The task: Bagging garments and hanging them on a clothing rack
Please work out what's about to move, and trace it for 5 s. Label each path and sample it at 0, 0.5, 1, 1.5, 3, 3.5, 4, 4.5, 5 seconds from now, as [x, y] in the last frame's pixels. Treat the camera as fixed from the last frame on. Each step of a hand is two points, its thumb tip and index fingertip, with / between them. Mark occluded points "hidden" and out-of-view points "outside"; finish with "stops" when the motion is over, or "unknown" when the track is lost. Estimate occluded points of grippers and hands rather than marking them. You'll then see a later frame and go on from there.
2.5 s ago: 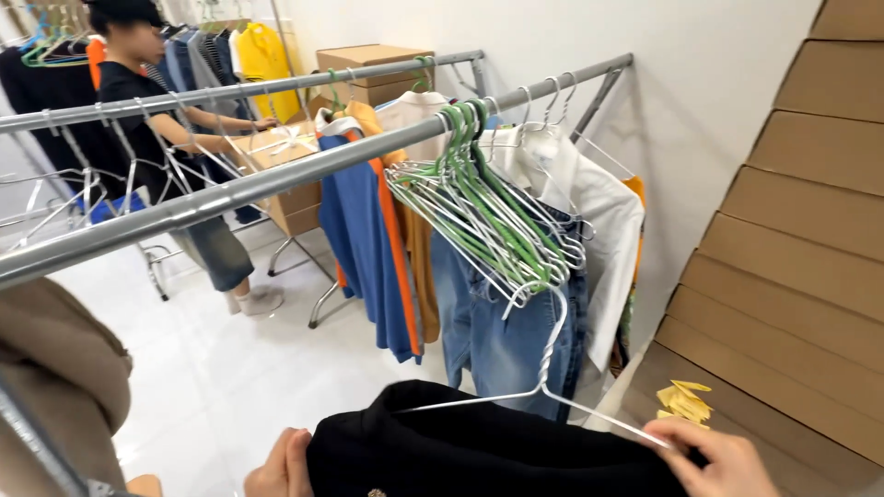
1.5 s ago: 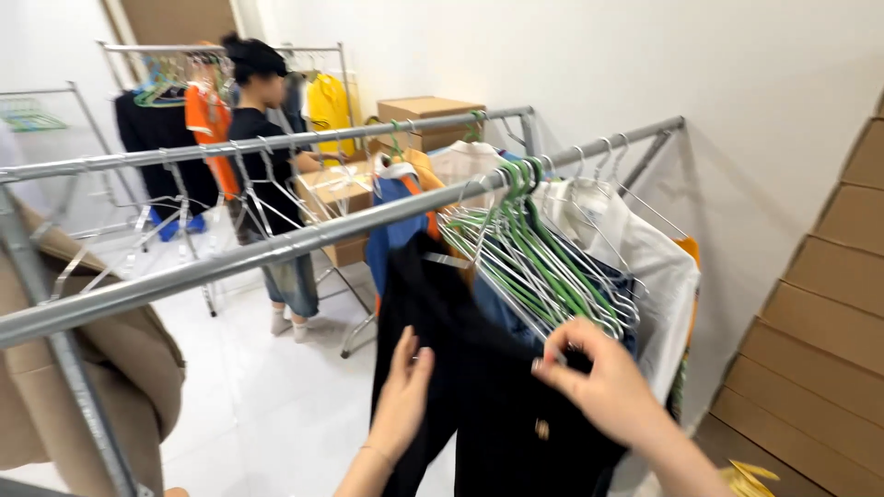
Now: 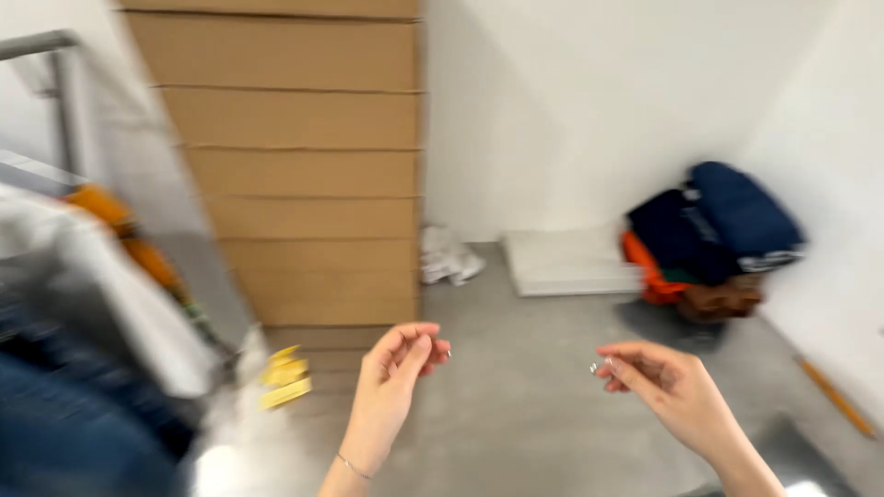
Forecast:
dark blue jeans: [746, 210] [746, 210] [746, 210] [739, 204] outside outside outside outside hidden
left hand: [421, 341]/[436, 336] [607, 306]/[615, 306] [676, 253]/[681, 254] [639, 244]/[642, 243] outside unknown
right hand: [614, 366]/[598, 355] [795, 359]/[779, 346] [816, 248]/[837, 244] [733, 214]/[753, 211] outside outside unknown

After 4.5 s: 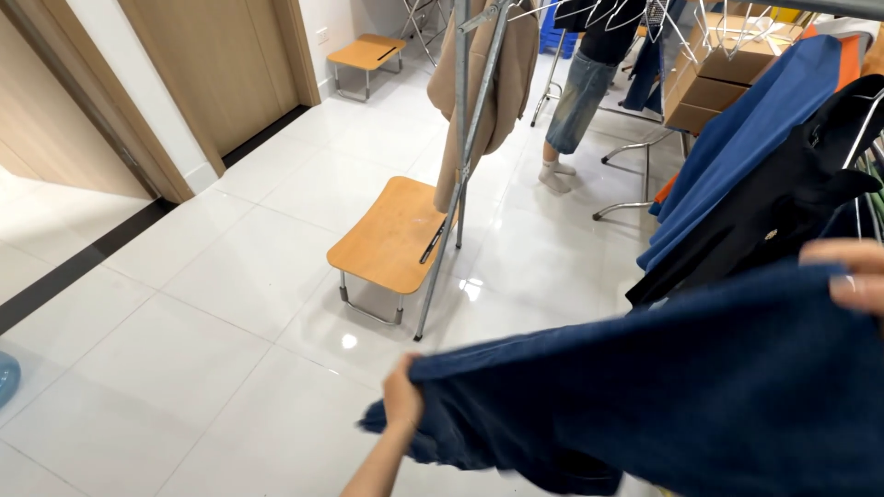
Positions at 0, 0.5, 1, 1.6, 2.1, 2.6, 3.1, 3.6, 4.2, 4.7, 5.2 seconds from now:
dark blue jeans: [635, 393] [422, 341] [451, 385] [591, 350] [596, 303] [612, 229] [593, 211] [620, 223] [618, 255] [610, 314] [595, 319]
white wire hanger: hidden hidden hidden hidden hidden hidden hidden outside outside outside [864, 401]
left hand: [418, 375]/[428, 360] [408, 330]/[398, 338] [286, 359]/[280, 311] [560, 345]/[528, 303] [552, 279]/[534, 276] [623, 229]/[609, 232] [587, 200]/[576, 207] [626, 211]/[611, 220] [636, 227]/[611, 239] [633, 223]/[620, 243] [621, 197]/[620, 213]
right hand: [815, 297]/[791, 291] [501, 366]/[528, 288] [527, 334]/[522, 332] [618, 302]/[615, 303] [683, 272]/[674, 279] outside outside outside outside outside unknown

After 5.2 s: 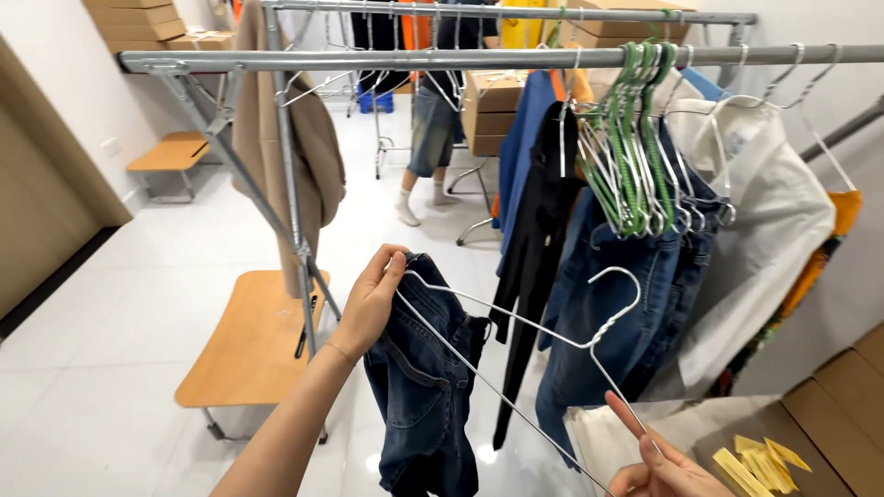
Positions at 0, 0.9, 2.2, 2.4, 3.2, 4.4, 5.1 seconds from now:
dark blue jeans: [421, 380] [350, 340] [392, 381] [370, 374] [322, 392] [304, 403] [307, 404]
white wire hanger: [642, 345] [522, 312] [539, 347] [483, 293] [312, 270] [300, 273] [323, 280]
left hand: [401, 256]/[410, 269] [334, 213]/[352, 219] [363, 231]/[392, 240] [274, 218]/[311, 223] [57, 228]/[109, 234] outside/[52, 256] [6, 277]/[89, 270]

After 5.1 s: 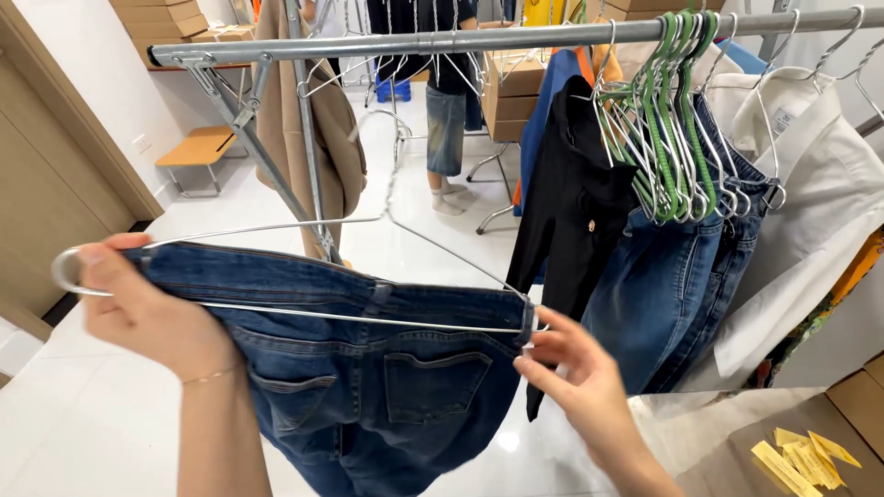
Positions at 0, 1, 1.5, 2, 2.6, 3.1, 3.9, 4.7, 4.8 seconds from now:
dark blue jeans: [366, 373] [529, 212] [555, 242] stops
white wire hanger: [373, 255] [550, 130] [580, 137] [566, 145] stops
left hand: [89, 251]/[157, 247] [462, 155]/[454, 150] [513, 172]/[528, 179] [635, 228]/[657, 235] outside unknown
right hand: [525, 360]/[543, 308] [578, 159]/[566, 167] [591, 173]/[587, 169] [869, 374]/[841, 360] unknown

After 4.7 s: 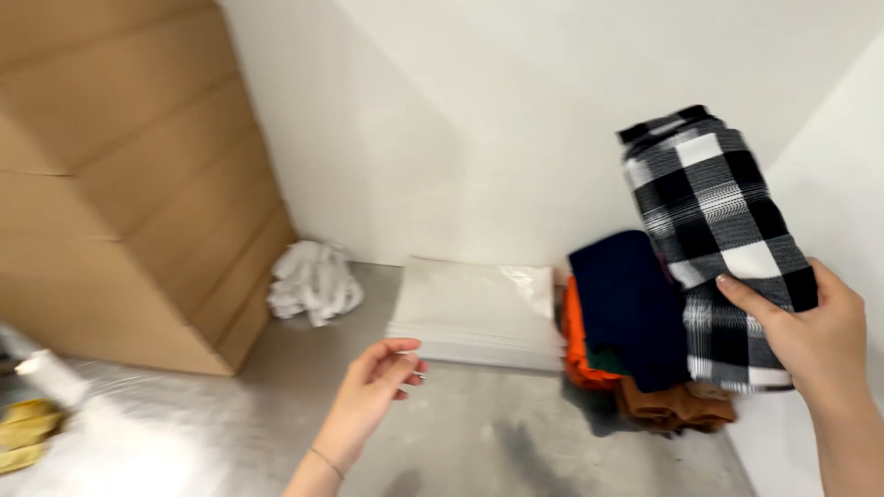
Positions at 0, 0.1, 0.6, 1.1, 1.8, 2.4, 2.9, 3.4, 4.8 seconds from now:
black and white plaid garment: [718, 242] [674, 263] outside outside hidden hidden hidden outside outside
left hand: [410, 357]/[418, 349] [397, 370]/[406, 362] outside outside unknown
right hand: [724, 286]/[755, 280] [692, 297]/[718, 267] outside outside outside outside outside unknown

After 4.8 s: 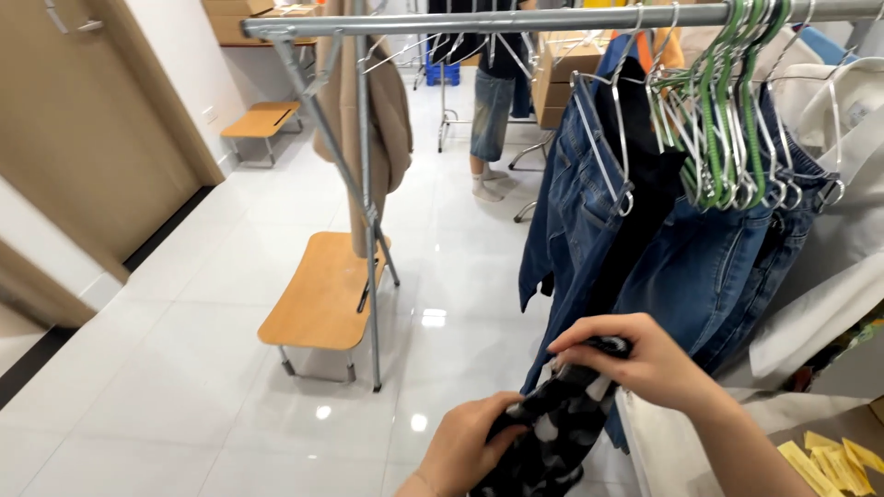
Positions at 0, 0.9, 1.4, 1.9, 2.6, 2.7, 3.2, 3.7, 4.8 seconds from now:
black and white plaid garment: [552, 421] [597, 337] [600, 310] [518, 255] [476, 318] [471, 329] [401, 385] [291, 378] [336, 393]
white wire hanger: hidden hidden hidden [721, 121] [822, 338] [844, 377] [530, 412] [462, 376] [410, 344]
left hand: [522, 428]/[525, 405] [537, 320]/[530, 334] [548, 228]/[558, 232] [521, 178]/[527, 184] [461, 226]/[469, 227] [445, 240]/[455, 242] [390, 273]/[401, 266] [337, 280]/[329, 257] [289, 290]/[281, 300]
right hand: [564, 351]/[553, 355] [647, 289]/[635, 290] [718, 147]/[716, 181] [712, 129]/[718, 142] [868, 434]/[865, 384] outside outside/[568, 458] [493, 486]/[474, 416] [480, 416]/[478, 402]

